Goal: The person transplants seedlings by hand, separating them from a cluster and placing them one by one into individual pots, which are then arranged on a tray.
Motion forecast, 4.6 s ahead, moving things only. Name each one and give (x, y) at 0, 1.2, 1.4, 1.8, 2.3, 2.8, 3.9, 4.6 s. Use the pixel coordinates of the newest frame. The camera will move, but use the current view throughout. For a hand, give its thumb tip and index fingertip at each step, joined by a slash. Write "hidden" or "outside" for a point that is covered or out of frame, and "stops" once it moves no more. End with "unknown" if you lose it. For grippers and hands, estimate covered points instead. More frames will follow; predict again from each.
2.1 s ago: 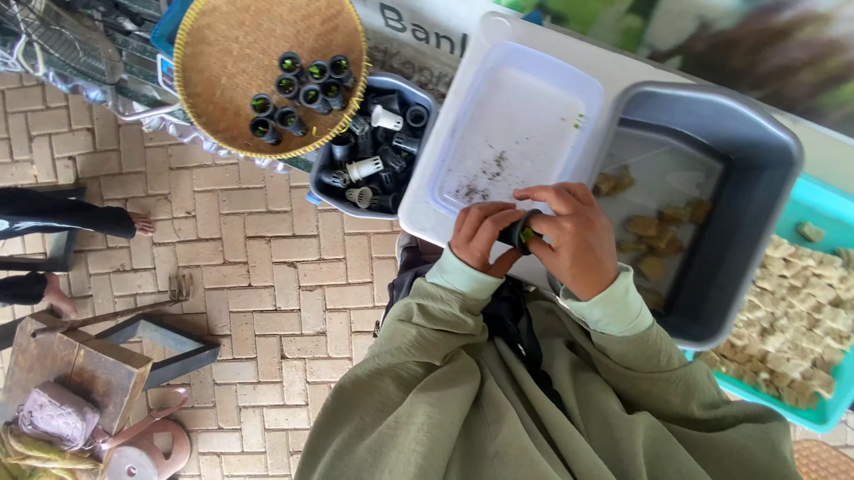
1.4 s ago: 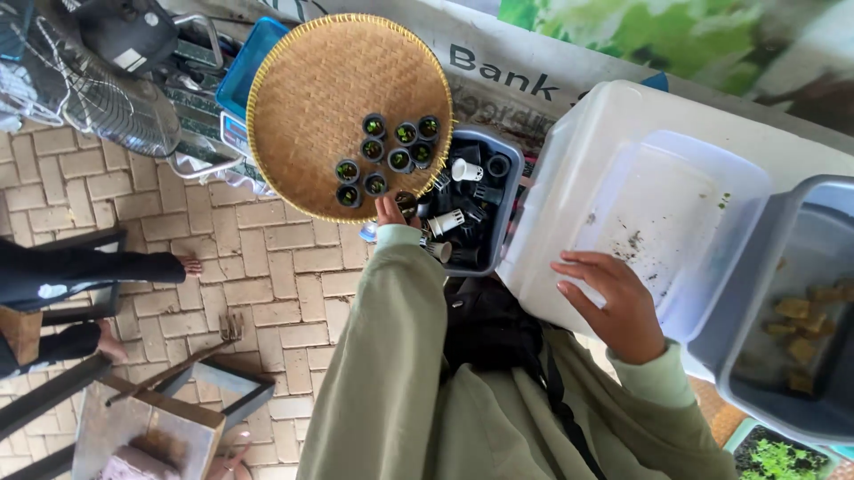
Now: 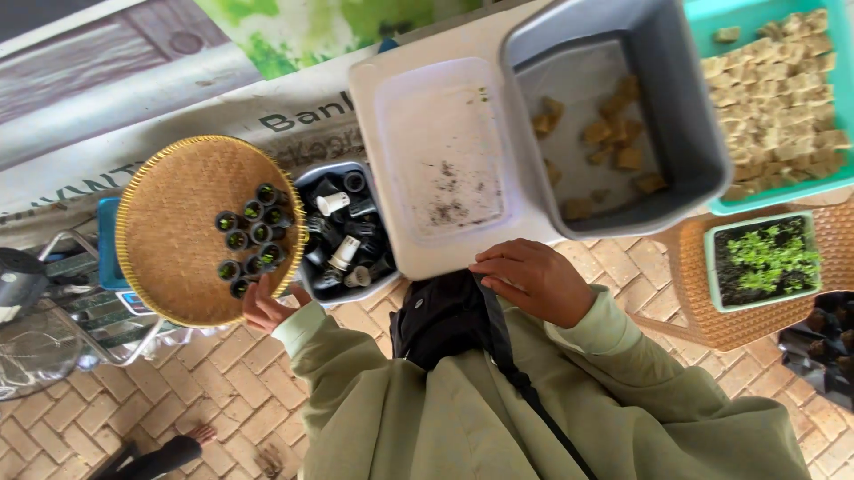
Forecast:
small bunch of green seedlings: hidden hidden hidden hidden hidden hidden (746, 249) (784, 256)
left hand: (291, 287)/(264, 278) (769, 352)/(792, 340) (839, 365)/outside (813, 307)/(834, 293) (750, 265)/(752, 247) (722, 256)/(723, 240) (728, 251)/(736, 243) (774, 263)/(789, 249)
right hand: (487, 285)/(477, 270) (797, 386)/(793, 369) (817, 371)/(815, 356) (818, 305)/(815, 296) (804, 257)/(805, 247) (786, 258)/(780, 248) (756, 250)/(760, 248) (792, 257)/(789, 264)

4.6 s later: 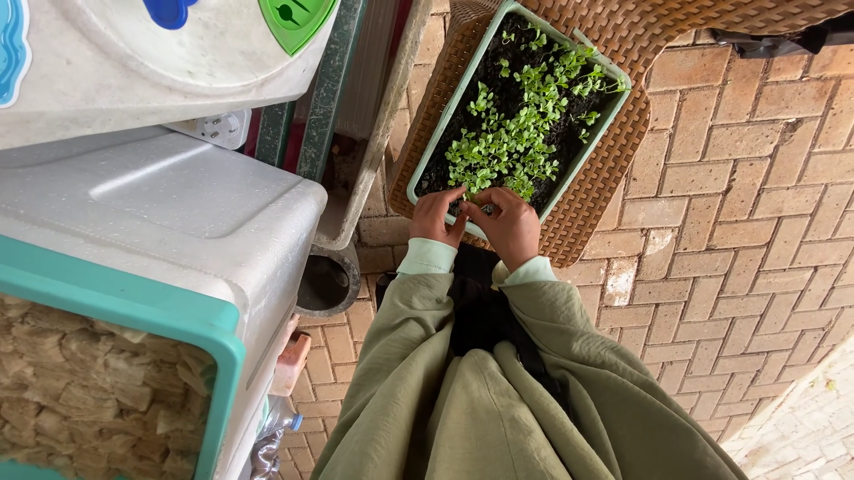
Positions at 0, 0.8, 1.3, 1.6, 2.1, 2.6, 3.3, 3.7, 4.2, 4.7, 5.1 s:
small bunch of green seedlings: (463, 200) (441, 200) (459, 200) (468, 195) (468, 196) (467, 195) (468, 195) (467, 195) (455, 195) (470, 192) (471, 202)
left hand: (466, 208)/(463, 188) (452, 201)/(448, 194) (467, 204)/(467, 175) (466, 210)/(471, 168) (458, 209)/(464, 176) (458, 209)/(464, 177) (459, 209)/(462, 176) (459, 208)/(463, 175) (457, 199)/(447, 187) (472, 197)/(472, 192) (472, 212)/(471, 206)
right hand: (464, 205)/(478, 202) (503, 173)/(501, 160) (496, 178)/(487, 155) (488, 180)/(490, 161) (493, 176)/(488, 172) (478, 171)/(482, 161) (479, 171)/(486, 167) (482, 166)/(486, 165) (490, 170)/(495, 169) (479, 205)/(486, 198) (479, 207)/(489, 193)

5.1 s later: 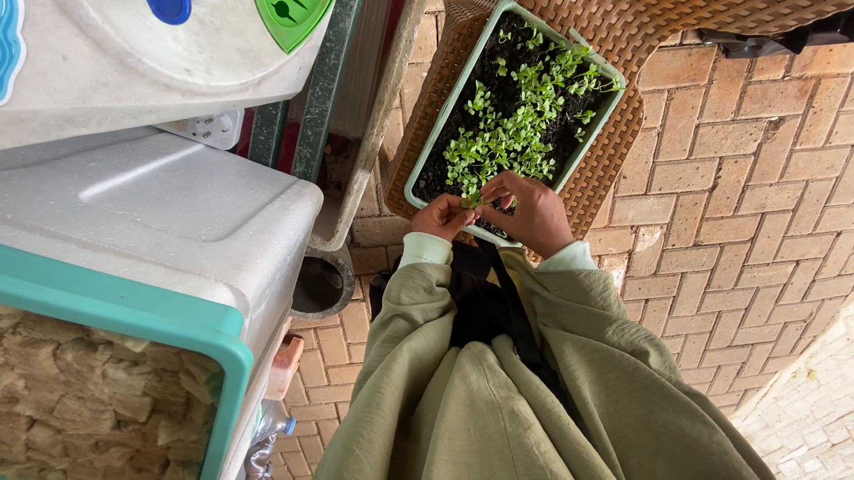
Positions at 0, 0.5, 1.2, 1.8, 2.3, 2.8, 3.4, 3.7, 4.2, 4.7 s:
small bunch of green seedlings: (470, 201) (454, 200) (452, 196) (451, 186) (461, 200) (444, 200) stops
left hand: (470, 211)/(469, 206) (452, 209)/(450, 201) (453, 208)/(448, 199) (454, 196)/(448, 187) (461, 208)/(459, 199) (445, 209)/(440, 199) stops
right hand: (479, 207)/(489, 193) (480, 168)/(494, 148) (482, 162)/(487, 158) (474, 199)/(486, 195) (469, 212)/(478, 198) (472, 161)/(464, 150) (488, 162)/(490, 155) (462, 165)/(468, 150) (449, 173)/(467, 138) (469, 154)/(465, 134)

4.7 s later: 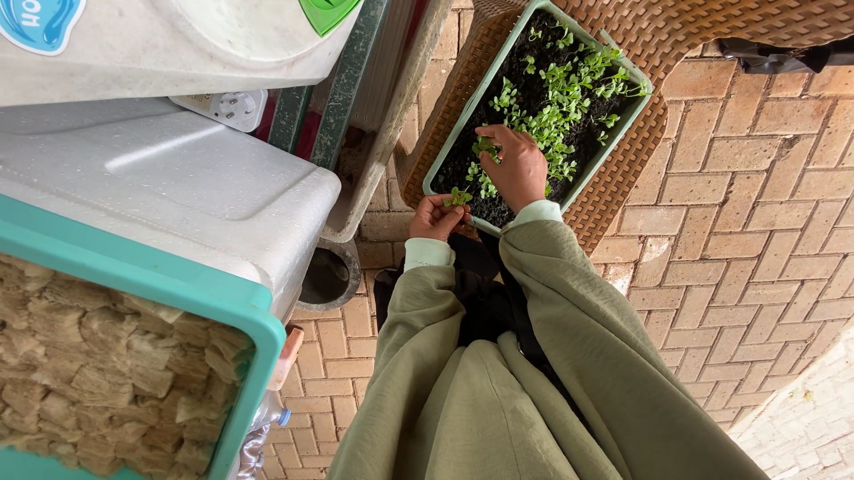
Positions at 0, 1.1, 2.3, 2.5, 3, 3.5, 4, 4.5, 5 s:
small bunch of green seedlings: (458, 199) (461, 199) (442, 175) (449, 175) (451, 185) (444, 188) (442, 189) (439, 181) (448, 172)
left hand: (459, 207)/(452, 199) (461, 208)/(455, 198) (443, 185)/(434, 177) (449, 184)/(441, 176) (457, 195)/(449, 188) (448, 197)/(439, 193) (446, 200)/(435, 193) (442, 192)/(436, 185) (445, 183)/(439, 177)
right hand: (484, 153)/(481, 132) (482, 140)/(487, 140) (490, 149)/(493, 147) (475, 173)/(476, 170) (464, 178)/(467, 175) (486, 155)/(489, 142) (473, 152)/(481, 148) (480, 146)/(488, 146) (468, 183)/(471, 182)

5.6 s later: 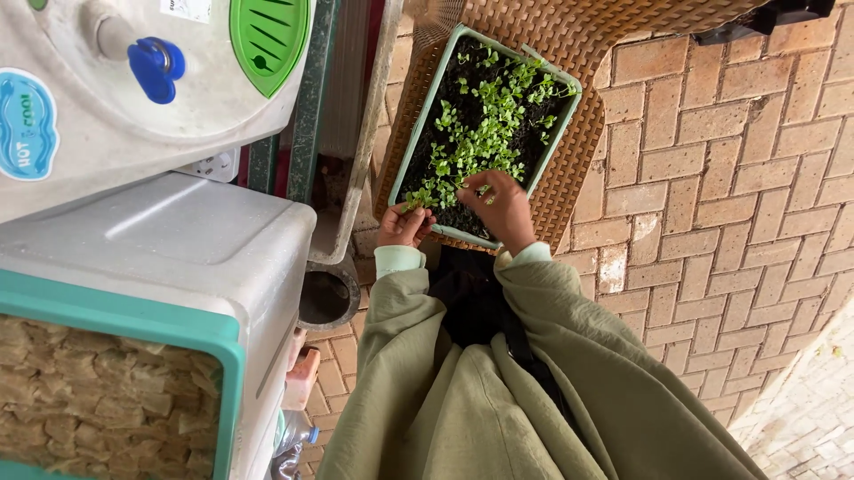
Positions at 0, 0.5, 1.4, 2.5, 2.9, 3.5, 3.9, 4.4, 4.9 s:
small bunch of green seedlings: (419, 200) (418, 199) (423, 198) (424, 199) (425, 195) (444, 191) stops
left hand: (418, 210)/(414, 205) (420, 208)/(414, 203) (423, 208)/(418, 202) (426, 208)/(421, 202) (428, 203)/(422, 199) (445, 200)/(439, 195) (446, 204)/(438, 198) stops
right hand: (459, 193)/(468, 184) (477, 177)/(471, 159) (496, 151)/(499, 139) (492, 150)/(495, 149) (505, 154)/(510, 158) (464, 200)/(469, 199) (463, 193)/(469, 184) (503, 127)/(509, 113) (506, 126)/(511, 124)

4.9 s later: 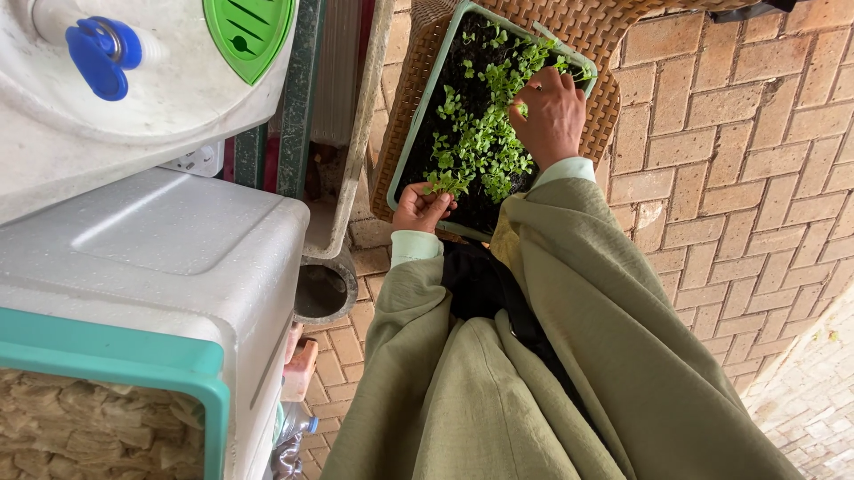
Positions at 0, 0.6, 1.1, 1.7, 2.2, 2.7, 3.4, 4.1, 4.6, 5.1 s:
small bunch of green seedlings: (444, 184) (446, 182) (460, 176) (466, 178) (465, 184) (464, 183) (466, 182) (478, 180) stops
left hand: (443, 194)/(435, 186) (445, 190)/(435, 184) (460, 189)/(450, 180) (465, 192)/(454, 182) (461, 195)/(449, 185) (459, 194)/(447, 185) (462, 192)/(450, 183) (474, 193)/(464, 184) stops
right hand: (513, 107)/(519, 105) (525, 102)/(532, 103) (482, 190)/(491, 184) (487, 172)/(501, 163) (544, 78)/(559, 69) (547, 85)/(555, 71) (559, 76)/(561, 74) (496, 195)/(501, 187) (514, 171)/(531, 150) (568, 103)/(587, 87)

